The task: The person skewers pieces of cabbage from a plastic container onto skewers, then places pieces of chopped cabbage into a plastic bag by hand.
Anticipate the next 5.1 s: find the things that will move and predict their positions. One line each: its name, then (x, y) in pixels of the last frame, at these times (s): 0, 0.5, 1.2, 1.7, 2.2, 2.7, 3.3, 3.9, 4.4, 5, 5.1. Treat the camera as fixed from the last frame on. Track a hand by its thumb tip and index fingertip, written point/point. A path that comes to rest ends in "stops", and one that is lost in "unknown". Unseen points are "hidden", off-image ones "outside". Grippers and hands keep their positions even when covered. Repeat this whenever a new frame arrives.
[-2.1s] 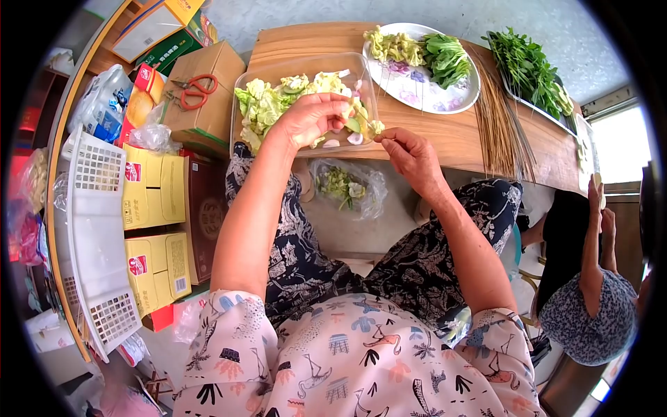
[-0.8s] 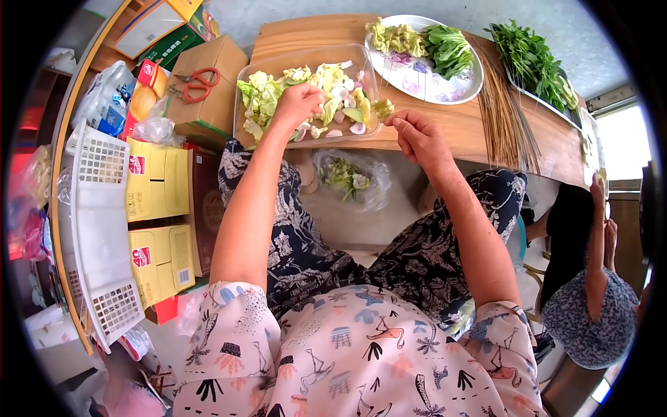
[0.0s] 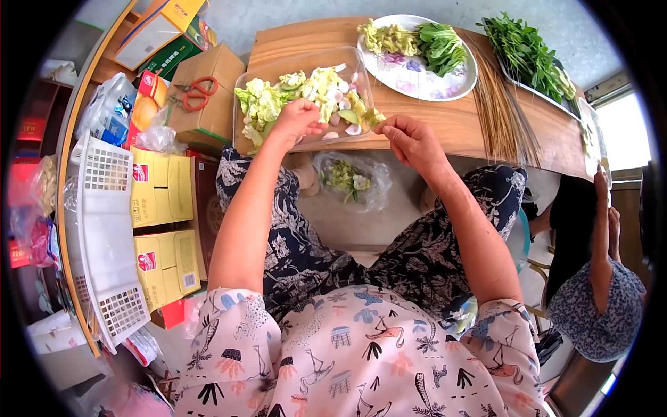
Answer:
thin bamboo skewer with cabbage: (369, 119) (357, 119) (355, 115) (355, 116) (356, 118) (356, 119) (364, 109) (373, 104) (374, 106) (366, 111) (361, 114)
left hand: (319, 113)/(320, 111) (323, 94)/(328, 92) (324, 95)/(330, 92) (325, 96)/(330, 93) (325, 100)/(331, 95) (333, 107)/(338, 102) (317, 91)/(322, 90) (318, 100)/(319, 91) (310, 119)/(317, 117) (325, 97)/(326, 93) (325, 96)/(328, 92)
right hand: (385, 129)/(379, 135) (374, 135)/(370, 139) (372, 132)/(368, 137) (371, 133)/(368, 137) (373, 135)/(368, 138) (374, 135)/(368, 141) (379, 122)/(372, 128) (389, 118)/(382, 125) (390, 119)/(382, 127) (384, 127)/(377, 133) (380, 128)/(374, 133)

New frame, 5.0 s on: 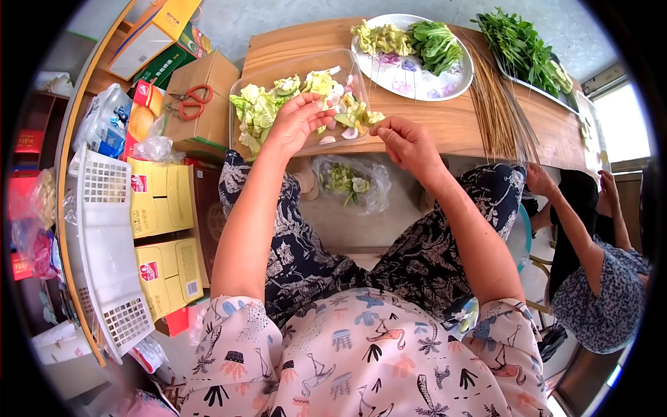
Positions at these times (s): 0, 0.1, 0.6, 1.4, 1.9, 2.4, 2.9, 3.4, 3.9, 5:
thin bamboo skewer with cabbage: (362, 116) (357, 118) (353, 119) (351, 119) (352, 120) (351, 121) (349, 123) (347, 122) (352, 118) (346, 114)
small pale cabbage piece: (325, 103) (325, 103) (327, 102) (328, 102) (330, 103) (333, 105) (333, 106) (335, 106) (342, 106) (339, 101)
left hand: (320, 102)/(321, 98) (320, 101)/(323, 96) (321, 101)/(327, 97) (322, 101)/(329, 96) (324, 102)/(329, 97) (325, 104)/(330, 100) (326, 105)/(332, 101) (330, 110)/(334, 107) (335, 101)/(344, 97) (336, 97)/(339, 103)
right hand: (380, 131)/(374, 137) (377, 133)/(370, 137) (370, 136)/(365, 141) (369, 134)/(364, 140) (370, 138)/(367, 143) (371, 137)/(366, 142) (369, 138)/(364, 144) (368, 135)/(361, 141) (369, 129)/(361, 137) (363, 126)/(356, 134)

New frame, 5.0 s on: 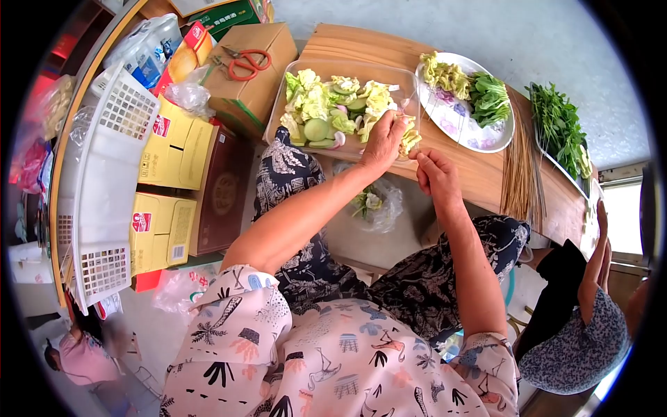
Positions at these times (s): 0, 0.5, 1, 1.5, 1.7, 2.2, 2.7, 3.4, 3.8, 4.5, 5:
long pale cabbage strip: hidden hidden (345, 100) (365, 86) (379, 91) (386, 103) (387, 104) stops
left hand: (405, 119)/(403, 124) (304, 102)/(302, 100) (348, 99)/(339, 101) (358, 86)/(361, 84) (373, 91)/(379, 89) (385, 95)/(391, 96) (386, 97)/(392, 99) stops

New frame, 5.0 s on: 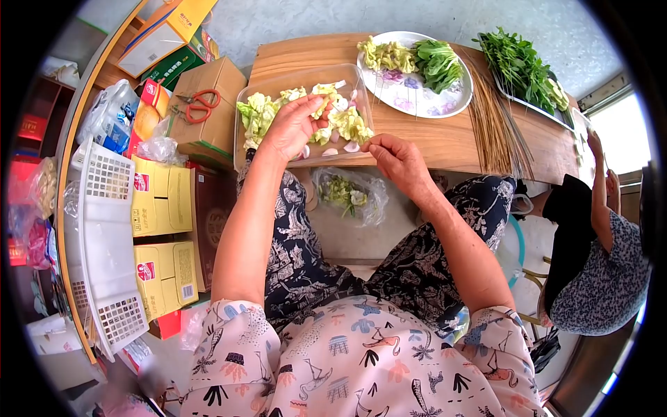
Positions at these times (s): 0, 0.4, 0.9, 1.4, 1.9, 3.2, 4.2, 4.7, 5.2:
long pale cabbage strip: (320, 108) (320, 108) (320, 109) (322, 112) (325, 112) (345, 109) (347, 106) hidden hidden
left hand: (318, 99)/(327, 98) (319, 101)/(327, 98) (319, 103)/(326, 99) (320, 107)/(328, 104) (323, 107)/(331, 107) (341, 100)/(349, 102) (347, 100)/(347, 107) (260, 93)/(262, 95) (258, 128)/(261, 129)

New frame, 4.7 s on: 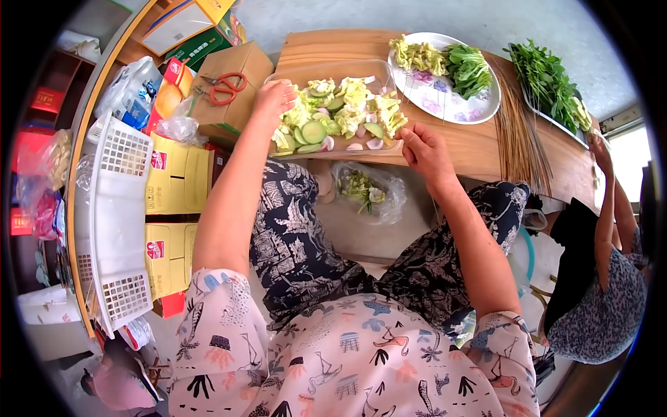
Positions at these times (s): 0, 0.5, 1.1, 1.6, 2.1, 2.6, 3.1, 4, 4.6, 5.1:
thin bamboo skewer with cabbage: (391, 117) (386, 116) (386, 121) (390, 123) (389, 125) (384, 124) (380, 128) stops
whitish cabbage chunk: hidden hidden hidden hidden (329, 91) (337, 96) (346, 98) (354, 104) (356, 106) (356, 109)
left hand: (289, 80)/(291, 82) (284, 115)/(286, 116) (283, 123)/(285, 114) (287, 128)/(285, 119) (327, 99)/(329, 82) (332, 85)/(340, 84) (336, 87)/(346, 87) (350, 96)/(358, 93) (351, 96)/(359, 94) (352, 99)/(360, 99)
right hand: (404, 129)/(398, 139) (401, 130)/(394, 139) (402, 135)/(398, 145) (406, 137)/(401, 147) (405, 138)/(400, 148) (401, 140)/(397, 149) (395, 147)/(392, 155) (397, 146)/(394, 155) (398, 148)/(395, 156) (401, 151)/(400, 156)

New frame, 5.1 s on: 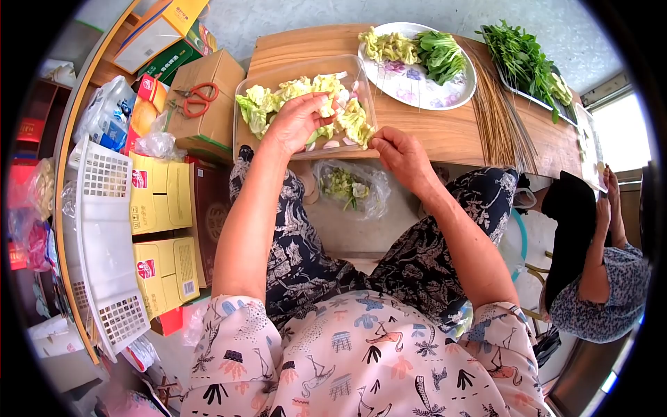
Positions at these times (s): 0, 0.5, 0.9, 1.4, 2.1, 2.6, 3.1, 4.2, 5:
small pale cabbage piece: hidden hidden hidden hidden hidden (276, 98) (309, 100) (318, 102) (322, 104)
left hand: (322, 97)/(331, 96) (331, 102)/(339, 101) (321, 95)/(331, 93) (276, 123)/(280, 122) (291, 138)/(289, 129) (276, 105)/(276, 100) (304, 98)/(308, 94) (312, 100)/(316, 96) (315, 104)/(318, 99)

